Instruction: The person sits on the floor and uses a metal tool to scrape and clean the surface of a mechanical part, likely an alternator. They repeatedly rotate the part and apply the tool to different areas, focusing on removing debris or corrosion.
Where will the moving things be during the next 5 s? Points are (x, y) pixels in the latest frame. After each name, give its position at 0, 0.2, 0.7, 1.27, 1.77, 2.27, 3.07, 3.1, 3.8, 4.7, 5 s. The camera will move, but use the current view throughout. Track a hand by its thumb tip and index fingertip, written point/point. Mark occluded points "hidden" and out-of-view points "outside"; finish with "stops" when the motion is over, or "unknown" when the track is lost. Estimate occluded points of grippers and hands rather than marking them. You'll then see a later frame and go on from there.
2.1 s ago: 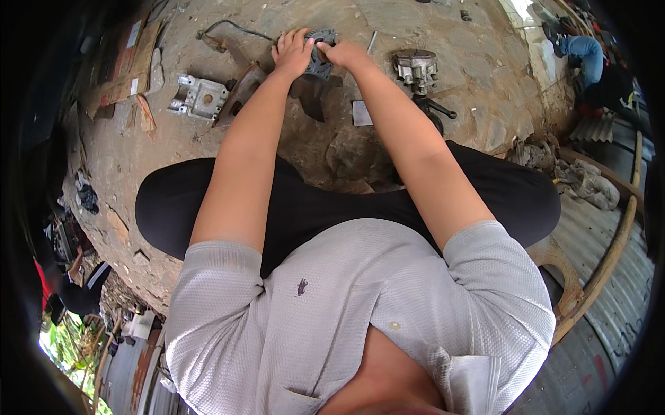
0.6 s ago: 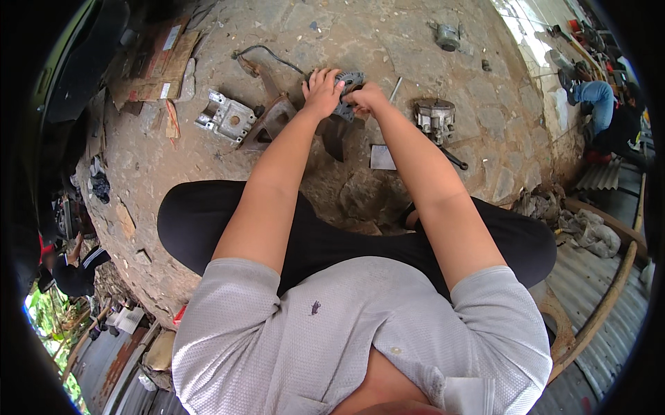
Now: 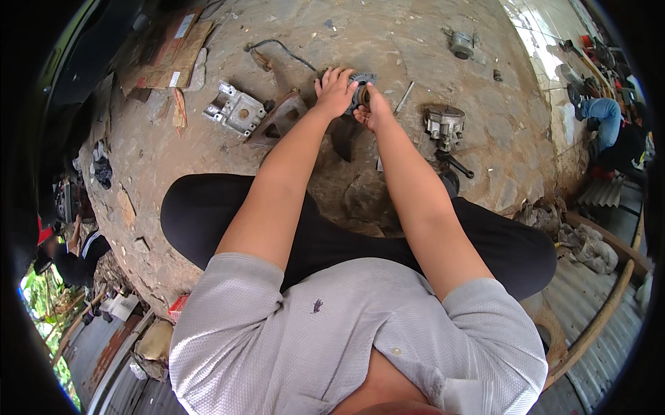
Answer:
small gray sandpaper sheet: (379, 164) (379, 164) (379, 164) (388, 165) (376, 93) (354, 90) (365, 83) (361, 91) (361, 89) (381, 73) (357, 88)
left hand: (356, 84)/(351, 70) (354, 85)/(349, 71) (353, 82)/(348, 71) (358, 81)/(352, 69) (362, 80)/(357, 67) (360, 94)/(354, 71) (364, 112)/(356, 73) stops
right hand: (370, 81)/(360, 101) (369, 82)/(360, 101) (389, 104)/(387, 83) (397, 158)/(397, 152) (384, 94)/(394, 77) (354, 103)/(359, 77) (386, 102)/(369, 86) (385, 104)/(366, 89) (378, 106)/(362, 92) (386, 98)/(376, 79) (376, 104)/(359, 90)

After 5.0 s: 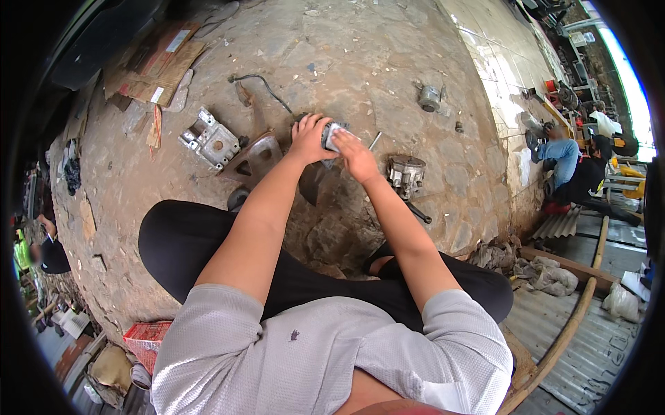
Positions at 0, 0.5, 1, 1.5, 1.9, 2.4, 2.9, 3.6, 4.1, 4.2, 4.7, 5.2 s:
small gray sandpaper sheet: (336, 136) (358, 135) (363, 134) (368, 125) (367, 137) (373, 132) (366, 127) (362, 124) (349, 125) (352, 132) (355, 135) (366, 136)
right hand: (348, 151)/(335, 136) (363, 150)/(359, 133) (357, 146)/(349, 128) (365, 141)/(366, 122) (368, 153)/(363, 134) (370, 147)/(369, 128) (364, 147)/(361, 129) (366, 142)/(361, 122) (362, 144)/(356, 125) (362, 147)/(355, 129) stops

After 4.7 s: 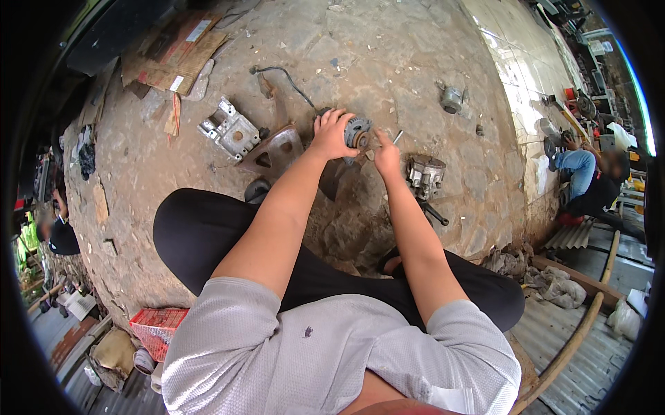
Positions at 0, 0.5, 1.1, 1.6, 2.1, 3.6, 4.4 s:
small gray sandpaper sheet: (375, 133) (385, 134) (362, 124) (363, 130) (365, 128) (382, 127) (363, 130)
right hand: (382, 147)/(375, 127) (386, 146)/(380, 128) (373, 144)/(360, 126) (379, 144)/(370, 126) (374, 145)/(363, 128) (384, 143)/(380, 123) (372, 148)/(359, 133)

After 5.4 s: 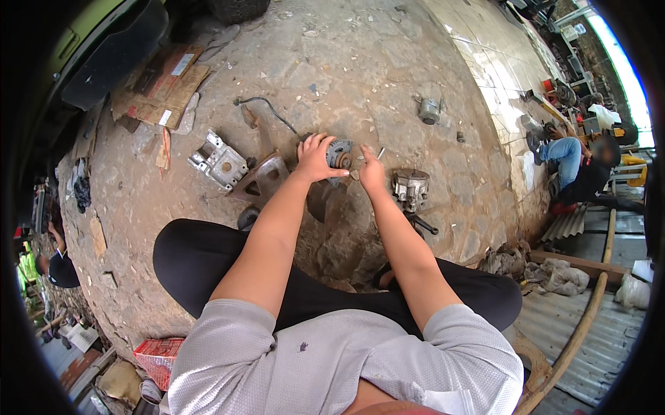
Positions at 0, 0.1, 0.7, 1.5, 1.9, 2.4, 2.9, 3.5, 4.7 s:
small gray sandpaper sheet: (364, 150) (359, 142) (361, 149) (349, 149) (364, 144) (349, 146) (351, 150) (360, 139) (351, 146)
right hand: (362, 162)/(356, 145) (362, 161)/(356, 143) (364, 163)/(360, 145) (358, 166)/(351, 148) (363, 163)/(356, 145) (352, 165)/(342, 150) (353, 166)/(342, 152) (361, 155)/(354, 139) (355, 162)/(346, 146)

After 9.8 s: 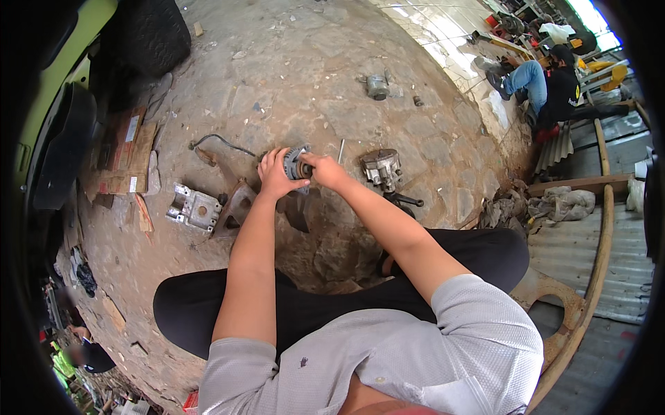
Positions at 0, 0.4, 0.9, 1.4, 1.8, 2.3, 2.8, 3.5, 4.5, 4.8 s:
small gray sandpaper sheet: (306, 155) (316, 142) (311, 147) (303, 150) (317, 144) (314, 144) (328, 150) (309, 167) (322, 162) (321, 161)
left hand: (307, 182)/(288, 149) (301, 168)/(285, 149) (306, 177)/(289, 148) (309, 182)/(288, 149) (306, 170)/(287, 147) (307, 176)/(288, 149) (307, 179)/(288, 149) (296, 163)/(281, 148) (291, 163)/(273, 147) (290, 164)/(274, 148)
right hand: (318, 160)/(305, 148) (321, 166)/(309, 151) (325, 163)/(309, 150) (315, 164)/(303, 153) (323, 162)/(308, 150) (324, 166)/(309, 153) (332, 168)/(323, 150) (313, 187)/(309, 166) (312, 180)/(311, 160) (311, 181)/(310, 160)

